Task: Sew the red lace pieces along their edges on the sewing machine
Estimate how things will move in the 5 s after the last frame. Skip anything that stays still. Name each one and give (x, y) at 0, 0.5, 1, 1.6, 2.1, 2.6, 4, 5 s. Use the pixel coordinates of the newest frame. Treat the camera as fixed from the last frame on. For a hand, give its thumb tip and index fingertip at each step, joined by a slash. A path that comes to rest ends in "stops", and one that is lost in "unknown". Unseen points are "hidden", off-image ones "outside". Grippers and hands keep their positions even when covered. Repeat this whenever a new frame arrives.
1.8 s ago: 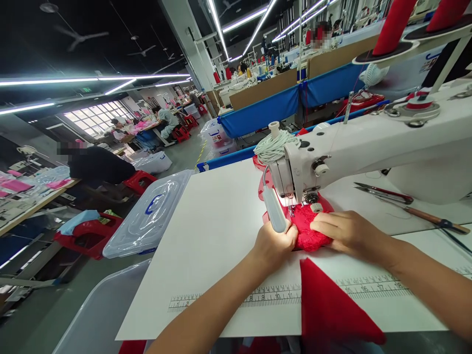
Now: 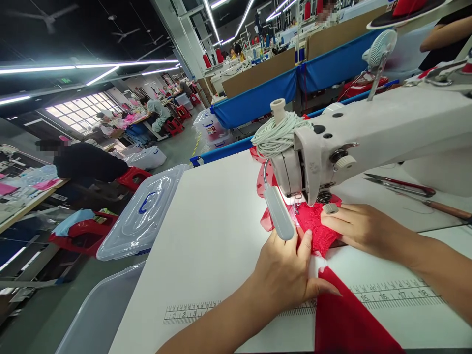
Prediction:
red lace piece: (316, 226) (315, 226) (313, 223) (312, 222) (306, 211) (306, 214) (310, 220) (308, 218)
left hand: (351, 298)/(309, 232) (346, 290)/(307, 231) (339, 280)/(304, 225) (289, 236)/(294, 252) (293, 232)/(305, 226) (300, 227)/(303, 236) (303, 239)/(306, 244) (340, 275)/(304, 228)
right hand: (342, 219)/(328, 233) (343, 219)/(328, 232) (334, 218)/(321, 223) (329, 220)/(323, 224) (313, 224)/(315, 232) (331, 220)/(314, 224) (329, 225)/(326, 240) (323, 226)/(325, 239)

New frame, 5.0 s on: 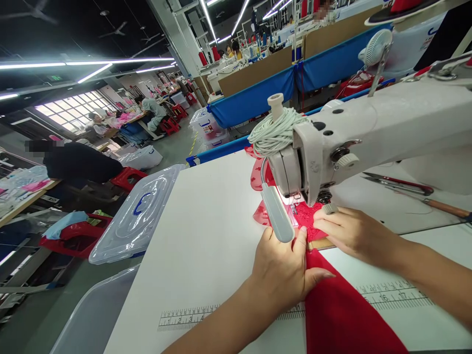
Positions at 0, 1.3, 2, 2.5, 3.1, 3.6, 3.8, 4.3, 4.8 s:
red lace piece: (307, 218) (303, 214) (300, 209) (300, 210) (293, 206) (290, 204) (288, 203) (261, 182) (240, 218)
red lace piece: (343, 313) (343, 313) (343, 313) (343, 313) (341, 301) (342, 298) (339, 299) (331, 322) (331, 322)
left hand: (340, 277)/(303, 229) (341, 277)/(301, 226) (331, 270)/(304, 225) (333, 264)/(302, 226) (325, 258)/(302, 223) (329, 265)/(301, 223) (301, 252)/(303, 225) (268, 211)/(268, 209) (255, 213)/(253, 211)
right hand: (322, 227)/(324, 240) (323, 219)/(314, 229) (324, 227)/(308, 232) (323, 227)/(307, 230) (318, 221)/(305, 224) (319, 220)/(304, 221) (325, 218)/(305, 219) (329, 212)/(320, 222) (280, 277)/(266, 267)

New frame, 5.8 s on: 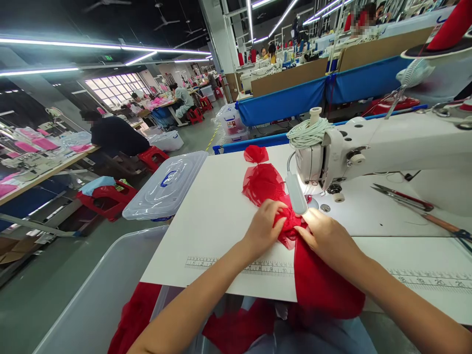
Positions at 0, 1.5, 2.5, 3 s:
red lace piece: (273, 199) (283, 200) (280, 180) (280, 180)
red lace piece: (324, 280) (328, 271) (326, 252) (323, 262)
left hand: (282, 218)/(284, 216) (296, 218)/(296, 216) (351, 318)/(363, 289) (298, 249)/(287, 225)
right hand: (299, 225)/(302, 229) (314, 210)/(316, 222) (354, 203)/(360, 196) (349, 259)/(355, 269)

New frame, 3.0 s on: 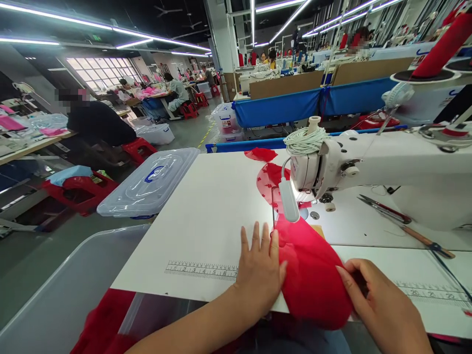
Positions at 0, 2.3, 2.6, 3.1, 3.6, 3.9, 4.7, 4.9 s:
red lace piece: (311, 270) (322, 270) (308, 281) (311, 281) (318, 274) (321, 278) (319, 272) (319, 271)
left hand: (287, 257)/(277, 231) outside (320, 251)/(307, 254) (320, 244)/(297, 253) (299, 252)/(297, 231) (299, 257)/(309, 251) (307, 241)/(303, 225) (309, 244)/(300, 222)
right hand: (337, 268)/(340, 278) (347, 266)/(334, 252) (327, 278)/(315, 271) unknown

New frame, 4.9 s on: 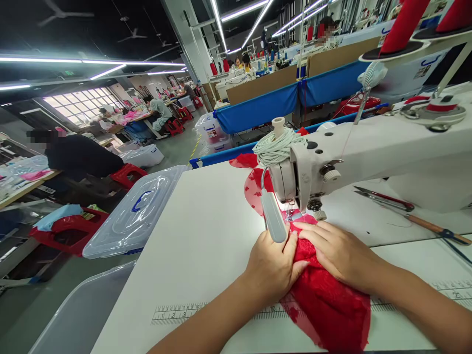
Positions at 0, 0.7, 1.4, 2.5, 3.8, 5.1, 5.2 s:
red lace piece: (326, 290) (328, 287) (327, 288) (328, 286) (325, 277) (323, 265) (323, 266)
left hand: (309, 260)/(296, 233) (311, 261)/(296, 230) (304, 252)/(295, 232) (313, 286)/(298, 241) (310, 273)/(297, 249) (315, 280)/(298, 233) (317, 288)/(299, 239)
right hand: (319, 246)/(297, 236) (319, 243)/(297, 233) (317, 240)/(296, 231) (327, 246)/(309, 252) (323, 247)/(305, 253) (328, 236)/(304, 239) (327, 239)/(302, 241)

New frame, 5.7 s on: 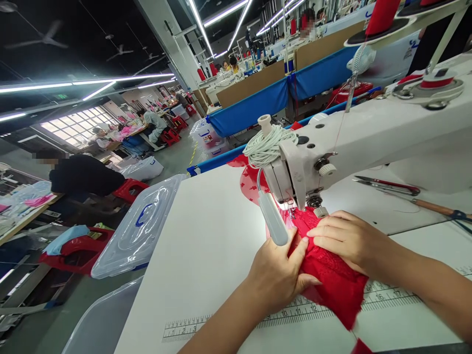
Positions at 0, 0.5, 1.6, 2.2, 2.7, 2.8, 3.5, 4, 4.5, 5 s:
red lace piece: (330, 265) (328, 264) (318, 254) (310, 235) (315, 227) (315, 226) (321, 222) (315, 242) (318, 245) (319, 247)
left hand: (327, 288)/(306, 239) (331, 294)/(305, 236) (308, 285)/(295, 265) (296, 240)/(299, 245) unknown
right hand: (330, 239)/(310, 247) (332, 238)/(307, 244) (344, 261)/(324, 258) (333, 249)/(326, 251) (340, 236)/(324, 230) (336, 233)/(324, 228) (351, 215)/(336, 213) (349, 241)/(316, 240) (344, 249)/(327, 254) (346, 251)/(329, 251)

